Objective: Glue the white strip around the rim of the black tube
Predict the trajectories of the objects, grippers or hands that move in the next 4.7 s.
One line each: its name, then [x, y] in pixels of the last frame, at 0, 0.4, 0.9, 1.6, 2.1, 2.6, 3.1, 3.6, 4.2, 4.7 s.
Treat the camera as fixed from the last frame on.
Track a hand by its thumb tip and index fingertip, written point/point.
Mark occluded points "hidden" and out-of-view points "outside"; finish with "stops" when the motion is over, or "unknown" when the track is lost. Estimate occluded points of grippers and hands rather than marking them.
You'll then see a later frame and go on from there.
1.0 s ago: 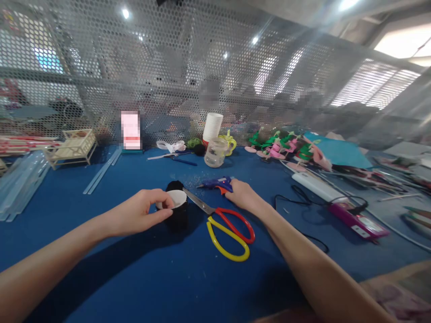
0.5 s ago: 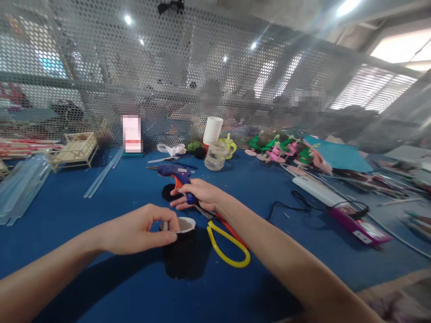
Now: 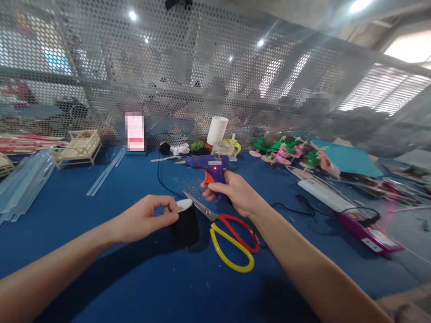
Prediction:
black tube with white rim: [184, 222] [184, 207] [186, 209] [185, 209] [186, 209] [185, 209] [185, 209] [186, 212] stops
blue hot glue gun: [210, 167] [226, 194] [229, 214] [225, 215] [227, 211] [226, 208] [228, 209] [228, 209] [227, 212] [228, 205]
left hand: [178, 214]/[174, 223] [178, 204]/[174, 212] stops
right hand: [207, 185]/[207, 180] [218, 210]/[211, 212] [215, 222]/[216, 228] [214, 223]/[221, 230] [215, 220]/[223, 230] [216, 216]/[222, 227] [216, 218]/[221, 227] [216, 217]/[222, 229] [215, 221]/[223, 233] [218, 215]/[225, 225]

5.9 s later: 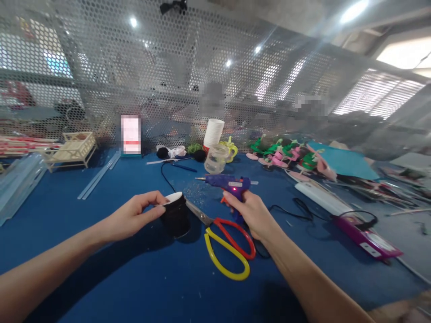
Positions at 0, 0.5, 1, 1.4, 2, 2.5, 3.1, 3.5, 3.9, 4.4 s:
black tube with white rim: [176, 215] [176, 220] [175, 233] [178, 238] [178, 237] [174, 240] [178, 244] [175, 244] [174, 241] [175, 220]
blue hot glue gun: [230, 185] [224, 191] [227, 198] stops
left hand: [167, 207]/[166, 214] [167, 211]/[167, 218] [170, 219]/[169, 226] [173, 226]/[172, 235] [172, 226]/[174, 234] [177, 231]/[179, 226] [181, 229]/[181, 234] [181, 227]/[180, 232] [178, 223]/[174, 231] [171, 211]/[167, 217]
right hand: [222, 191]/[225, 199] [223, 192]/[228, 198] [185, 220]/[190, 227] [195, 223]/[198, 228] [195, 218]/[187, 218] [190, 220]/[182, 226] [192, 222]/[185, 226] [188, 223]/[180, 228] [187, 224]/[180, 220] [209, 200]/[206, 201]

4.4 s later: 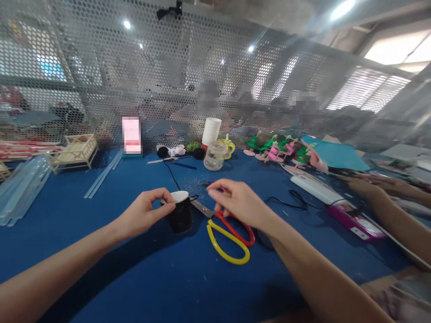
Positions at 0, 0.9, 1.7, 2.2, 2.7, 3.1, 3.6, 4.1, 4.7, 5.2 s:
blue hot glue gun: [220, 188] [224, 183] [219, 209] [217, 208] [219, 204] [220, 202] [220, 202] [217, 210] [220, 201] [220, 200]
right hand: [210, 193]/[207, 194] [230, 192]/[228, 191] [210, 218]/[214, 223] [209, 216]/[213, 223] [210, 213]/[218, 221] [211, 212]/[218, 220] [211, 211]/[218, 220] [210, 218]/[216, 226] [212, 212]/[219, 222] [212, 210]/[221, 221]

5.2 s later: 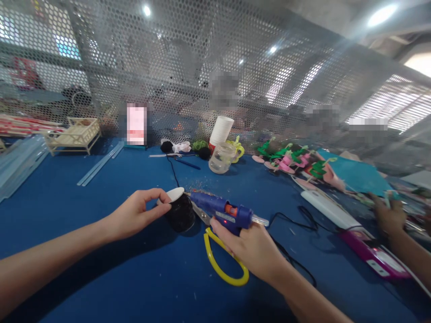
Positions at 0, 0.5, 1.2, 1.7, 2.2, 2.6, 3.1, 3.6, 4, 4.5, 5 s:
black tube with white rim: [180, 211] [180, 212] [180, 211] [180, 211] [180, 211] [179, 212] [179, 226] [179, 234] [179, 235] [177, 235] [175, 235]
blue hot glue gun: [224, 211] [219, 221] [222, 205] [222, 201] [232, 185] [225, 192] [231, 198] stops
left hand: [172, 204]/[169, 212] [172, 204]/[169, 211] [172, 204]/[169, 211] [172, 205]/[169, 211] [171, 204]/[168, 211] [171, 205]/[169, 210] [174, 215]/[172, 222] [174, 222]/[174, 229] [174, 222]/[174, 229] [170, 221]/[171, 227] [163, 220]/[170, 217]
right hand: [213, 220]/[221, 233] [208, 231]/[214, 238] [211, 218]/[218, 232] [210, 209]/[215, 224] [226, 187]/[229, 198] [225, 194]/[232, 202] [193, 222]/[200, 228] [202, 216]/[210, 221] [200, 216]/[207, 221] [196, 214]/[187, 216] [193, 216]/[187, 221]

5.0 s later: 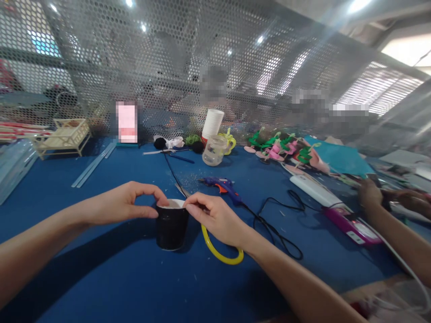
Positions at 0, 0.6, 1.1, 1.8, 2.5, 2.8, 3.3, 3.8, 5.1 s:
black tube with white rim: [172, 225] [169, 229] [176, 227] [175, 219] [174, 207] [173, 205] [175, 199] stops
blue hot glue gun: [223, 186] [223, 186] [223, 186] [221, 180] [220, 177] [218, 179] [217, 195] [214, 199] [216, 195]
left hand: [159, 213]/[167, 209] [177, 221]/[175, 219] [181, 219]/[178, 220] [175, 208]/[169, 215] [168, 202]/[164, 206] [166, 199]/[163, 205] stops
right hand: [188, 206]/[183, 212] [185, 213]/[181, 222] [189, 211]/[182, 217] [205, 193]/[199, 182] [227, 188]/[226, 181] [213, 196]/[211, 196] [206, 206]/[209, 213] [204, 209]/[207, 216] [208, 205]/[206, 213]

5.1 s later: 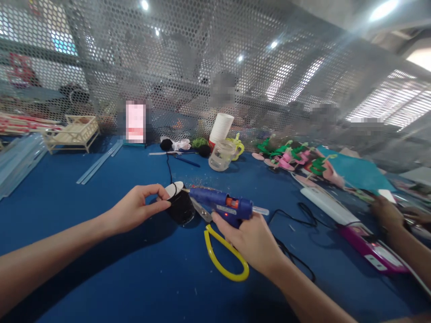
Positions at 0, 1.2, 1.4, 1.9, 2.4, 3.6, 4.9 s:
black tube with white rim: [180, 204] [180, 204] [180, 204] [180, 204] [180, 204] [179, 219] [178, 239]
blue hot glue gun: [224, 204] [222, 207] [224, 202] [224, 202] [224, 200] [221, 190] [230, 194]
left hand: [172, 200]/[167, 206] [171, 200]/[166, 206] [171, 201]/[167, 204] [171, 202]/[166, 205] [171, 202]/[166, 205] [172, 217]/[168, 222] [173, 222]/[172, 225]
right hand: [215, 213]/[211, 222] [211, 216]/[213, 225] [215, 211]/[217, 220] [214, 211]/[221, 223] [214, 210]/[218, 220] [224, 189]/[224, 193] [199, 211]/[206, 219]

